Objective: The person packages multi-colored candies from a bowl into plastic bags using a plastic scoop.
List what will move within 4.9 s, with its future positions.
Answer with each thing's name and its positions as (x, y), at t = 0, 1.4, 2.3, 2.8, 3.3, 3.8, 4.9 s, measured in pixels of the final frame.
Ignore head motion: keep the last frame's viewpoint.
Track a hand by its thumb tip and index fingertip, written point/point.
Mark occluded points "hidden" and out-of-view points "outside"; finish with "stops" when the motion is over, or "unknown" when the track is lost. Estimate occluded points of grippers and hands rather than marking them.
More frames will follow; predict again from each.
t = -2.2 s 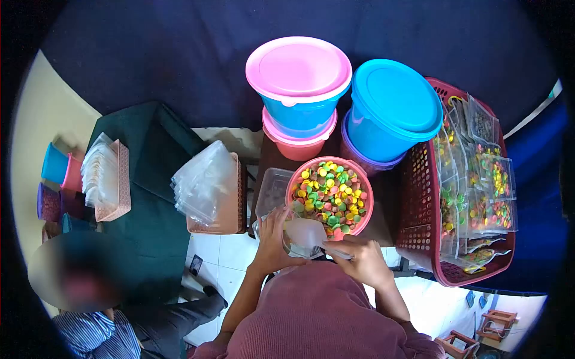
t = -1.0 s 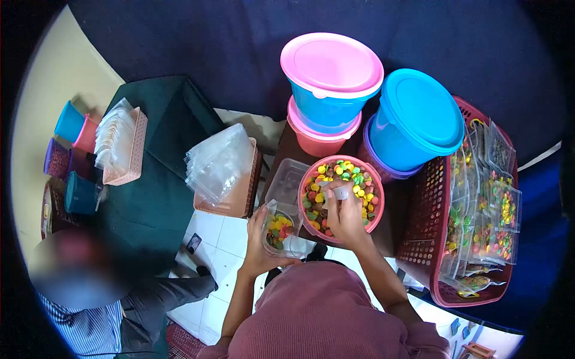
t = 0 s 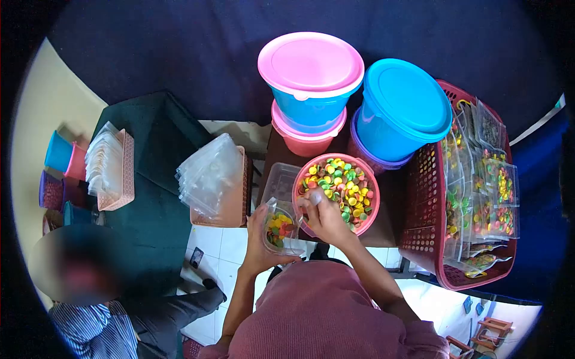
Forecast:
clear plastic zip bag with candies: (282, 230) (284, 230) (297, 234) (295, 228) (294, 224) (294, 228) (288, 229)
translucent plastic scoop: (311, 198) (335, 170) (359, 182) (373, 217) (369, 212) (366, 204) (358, 189)
left hand: (299, 261)/(266, 208) (298, 261)/(270, 209) (314, 263)/(282, 213) (308, 259)/(279, 206) (305, 255)/(284, 201) (307, 258)/(282, 206) (301, 260)/(275, 206)
right hand: (309, 200)/(310, 196) (339, 165)/(341, 163) (369, 180)/(371, 178) (383, 214)/(387, 212) (378, 216)/(384, 217) (379, 206)/(382, 206) (371, 184)/(372, 185)

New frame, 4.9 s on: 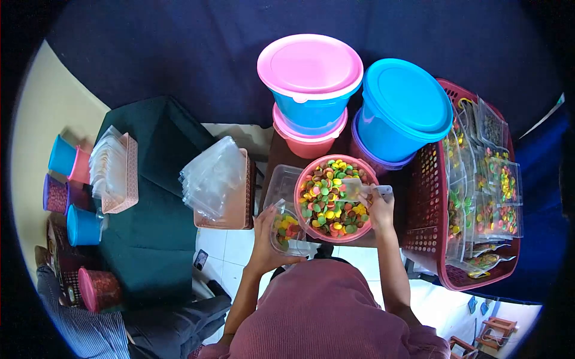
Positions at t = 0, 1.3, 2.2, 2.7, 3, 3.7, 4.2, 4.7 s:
clear plastic zip bag with candies: (289, 231) (301, 236) (292, 235) (290, 244) (284, 249) (284, 243) (285, 242) (288, 248)
translucent plastic scoop: (359, 190) (337, 217) (363, 208) (339, 163) (310, 167) (311, 168) (317, 177) (330, 184)
left hand: (303, 262)/(276, 208) (317, 265)/(288, 214) (305, 263)/(279, 213) (307, 273)/(273, 225) (305, 277)/(265, 231) (302, 273)/(267, 223) (304, 272)/(269, 222) (309, 274)/(270, 228)
right hand: (372, 185)/(374, 186) (348, 216)/(361, 202) (376, 204)/(383, 202) (347, 155)/(358, 143) (311, 163)/(317, 145) (310, 165)/(315, 147) (315, 170)/(318, 148) (323, 173)/(325, 161)

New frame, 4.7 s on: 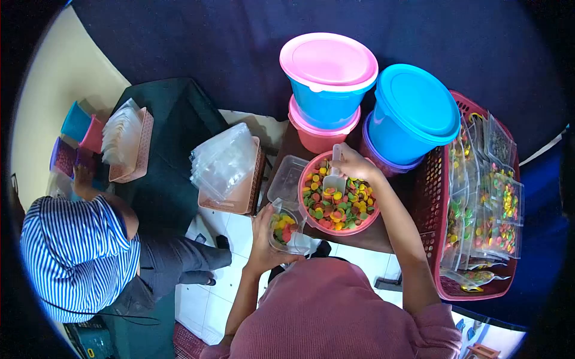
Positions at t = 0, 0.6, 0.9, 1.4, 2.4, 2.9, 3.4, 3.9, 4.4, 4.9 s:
clear plastic zip bag with candies: (287, 230) (298, 223) (305, 218) (315, 211) (312, 210) (317, 208) (341, 200) (330, 198) (326, 195) (308, 197)
translucent plastic scoop: (335, 178) (345, 176) (351, 172) (350, 176) (331, 190) (371, 195) (363, 197) stops
right hand: (330, 165)/(333, 154) (348, 156)/(351, 155) (361, 150)/(365, 150) (368, 155)/(375, 153) (347, 191)/(359, 179) (397, 199)/(396, 198) (347, 229)/(355, 209) (372, 215)/(373, 218) (366, 216)/(368, 219) (352, 219)/(355, 219)

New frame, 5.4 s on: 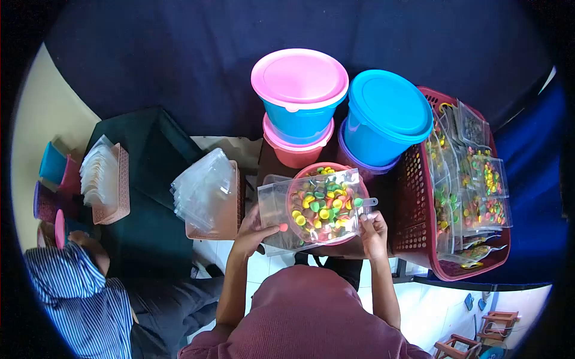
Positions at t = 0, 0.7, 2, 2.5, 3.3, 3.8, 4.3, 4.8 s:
clear plastic zip bag with candies: (314, 209) (311, 203) (312, 200) (286, 199) (317, 200) (283, 220) (281, 212) (279, 217)
left hand: (278, 229)/(269, 199) (270, 220)/(266, 200) (282, 217)/(308, 187) (260, 220)/(288, 189) (292, 229)/(301, 203) (261, 227)/(262, 217) stops
right hand: (364, 217)/(366, 220) (359, 209)/(360, 210) (344, 239)/(358, 170) (339, 250)/(354, 154) (328, 222)/(340, 199) (375, 217)/(377, 211) (369, 222)/(372, 213) (364, 223)/(367, 214)

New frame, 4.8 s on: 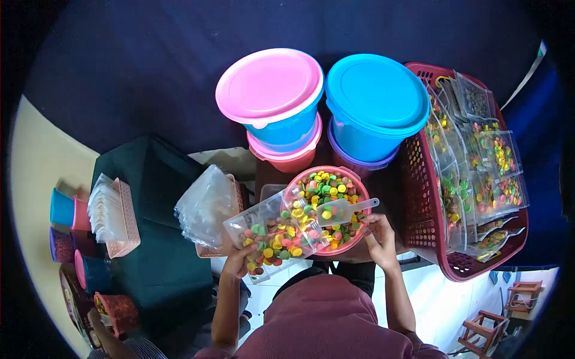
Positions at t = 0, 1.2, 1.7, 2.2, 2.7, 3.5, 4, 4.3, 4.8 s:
clear plastic zip bag with candies: (275, 233) (299, 246) (317, 224) (313, 211) (304, 209) (297, 219) (311, 233) (278, 213) (282, 231)
left hand: (254, 244)/(258, 236) (280, 261)/(298, 226) (294, 263)/(318, 232) (297, 251)/(300, 220) (263, 220)/(272, 207) (263, 223)/(269, 211) (286, 246)/(288, 220) (256, 228)/(256, 212) (260, 236)/(260, 224)
right hand: (364, 230)/(366, 220) (303, 302)/(305, 238) (308, 285)/(329, 221) (380, 220)/(378, 217) (360, 237)/(362, 237) (342, 239)/(341, 236) (344, 218)/(341, 205) (354, 210)/(351, 197) (366, 218)/(364, 208)

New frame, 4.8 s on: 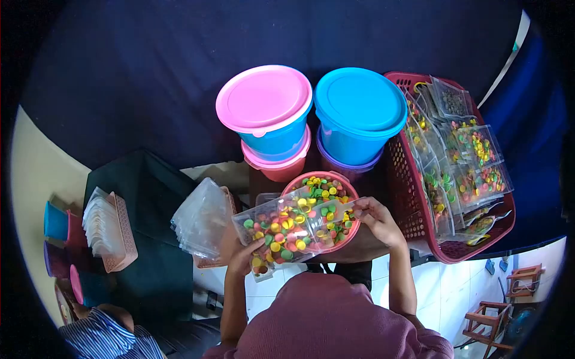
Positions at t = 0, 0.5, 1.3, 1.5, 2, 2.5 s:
clear plastic zip bag with candies: (281, 232) (287, 222) (293, 217) (291, 210) (305, 207) (323, 216)
left hand: (261, 238)/(260, 227) (265, 242)/(264, 225) (285, 239)/(284, 218) (284, 234)/(278, 213) (295, 236)/(288, 215) (309, 241)/(306, 214)
right hand: (357, 212)/(355, 204) (354, 216)/(352, 209) (332, 227)/(327, 219) (330, 212)/(327, 206) (341, 200)/(338, 192) (362, 202)/(353, 191)

